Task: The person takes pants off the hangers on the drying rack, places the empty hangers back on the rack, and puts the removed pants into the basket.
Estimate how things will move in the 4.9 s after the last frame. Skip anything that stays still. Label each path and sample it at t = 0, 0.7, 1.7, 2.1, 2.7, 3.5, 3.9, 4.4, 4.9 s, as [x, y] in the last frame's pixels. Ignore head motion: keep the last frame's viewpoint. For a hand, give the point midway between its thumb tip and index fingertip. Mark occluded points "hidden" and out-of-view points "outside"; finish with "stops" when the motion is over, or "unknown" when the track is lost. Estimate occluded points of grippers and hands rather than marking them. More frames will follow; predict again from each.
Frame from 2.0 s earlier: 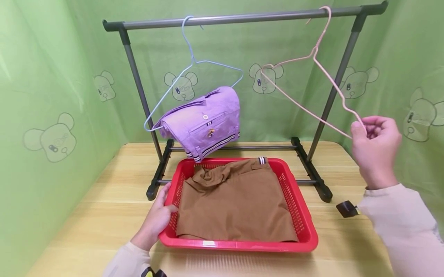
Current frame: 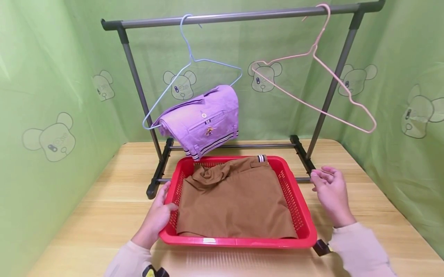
left hand: [185, 192] [186, 193] [185, 191] [186, 192] [179, 181] [165, 155] [160, 140] [159, 125] [159, 113]
right hand: [326, 168] [305, 176] [301, 183] [301, 185] stops

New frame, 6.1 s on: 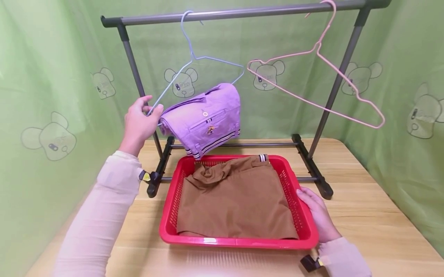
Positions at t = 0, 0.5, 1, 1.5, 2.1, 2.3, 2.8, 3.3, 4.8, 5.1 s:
light blue wire hanger: [193, 69] [193, 69] [192, 69] [192, 69] [191, 69] [190, 70] [191, 70] [191, 70] [191, 61] [191, 60]
left hand: [168, 101] [174, 104] [178, 107] [179, 107] [172, 106] [172, 106] [171, 105] [171, 104] [168, 99] [168, 100]

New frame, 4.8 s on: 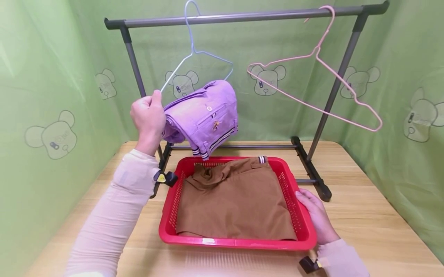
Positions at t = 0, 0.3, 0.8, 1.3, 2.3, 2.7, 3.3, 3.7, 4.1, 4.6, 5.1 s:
light blue wire hanger: [194, 63] [194, 62] [193, 61] [192, 59] [194, 59] [194, 62] [194, 67] [195, 70] [196, 73] stops
folded purple pants: [204, 118] [204, 117] [204, 117] [204, 116] [205, 117] [204, 120] [204, 124] [203, 127] [203, 129] stops
left hand: [171, 100] [170, 101] [169, 102] [167, 101] [166, 102] [165, 105] [165, 109] [165, 110] [166, 113] stops
right hand: [303, 190] [303, 190] [303, 190] [303, 190] [303, 190] [303, 190] [303, 190] [303, 188] [307, 185] [315, 174] [314, 169]

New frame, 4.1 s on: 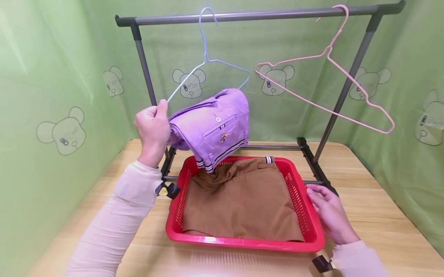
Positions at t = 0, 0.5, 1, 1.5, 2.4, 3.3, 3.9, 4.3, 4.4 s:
right hand: [316, 186] [325, 176] [324, 170] [317, 164] [295, 156] [283, 153] [273, 150] [266, 151] [265, 151]

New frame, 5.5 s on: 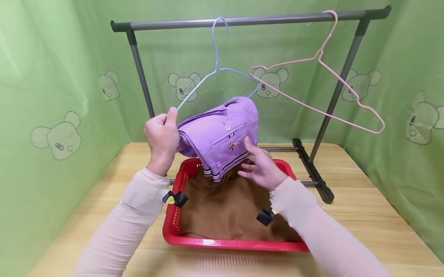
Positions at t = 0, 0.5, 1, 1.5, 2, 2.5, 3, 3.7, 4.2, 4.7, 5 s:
light blue wire hanger: [218, 79] [220, 80] [223, 81] [227, 81] [231, 83] [233, 83] [235, 86] [232, 87] [229, 86] stops
left hand: [185, 119] [188, 120] [192, 122] [197, 122] [200, 124] [204, 125] [205, 126] [202, 126] [199, 125] stops
right hand: [259, 142] [253, 135] [250, 130] [253, 127] [252, 125] [251, 124] [242, 123] [250, 125] stops

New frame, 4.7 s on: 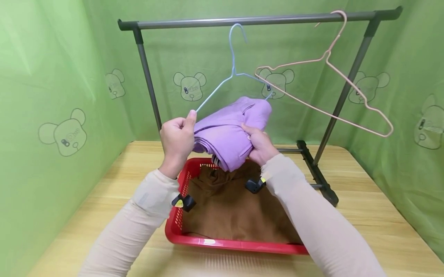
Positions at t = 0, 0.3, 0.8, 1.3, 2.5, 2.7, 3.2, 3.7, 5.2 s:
light blue wire hanger: [233, 83] [234, 83] [228, 81] [227, 85] [228, 87] [230, 88] [235, 95] [231, 95] [226, 96]
left hand: [205, 123] [203, 124] [201, 126] [196, 130] [195, 134] [197, 135] [201, 139] stops
right hand: [251, 125] [252, 124] [254, 122] [252, 125] [253, 123] [255, 123] [259, 124] [258, 123] [261, 116]

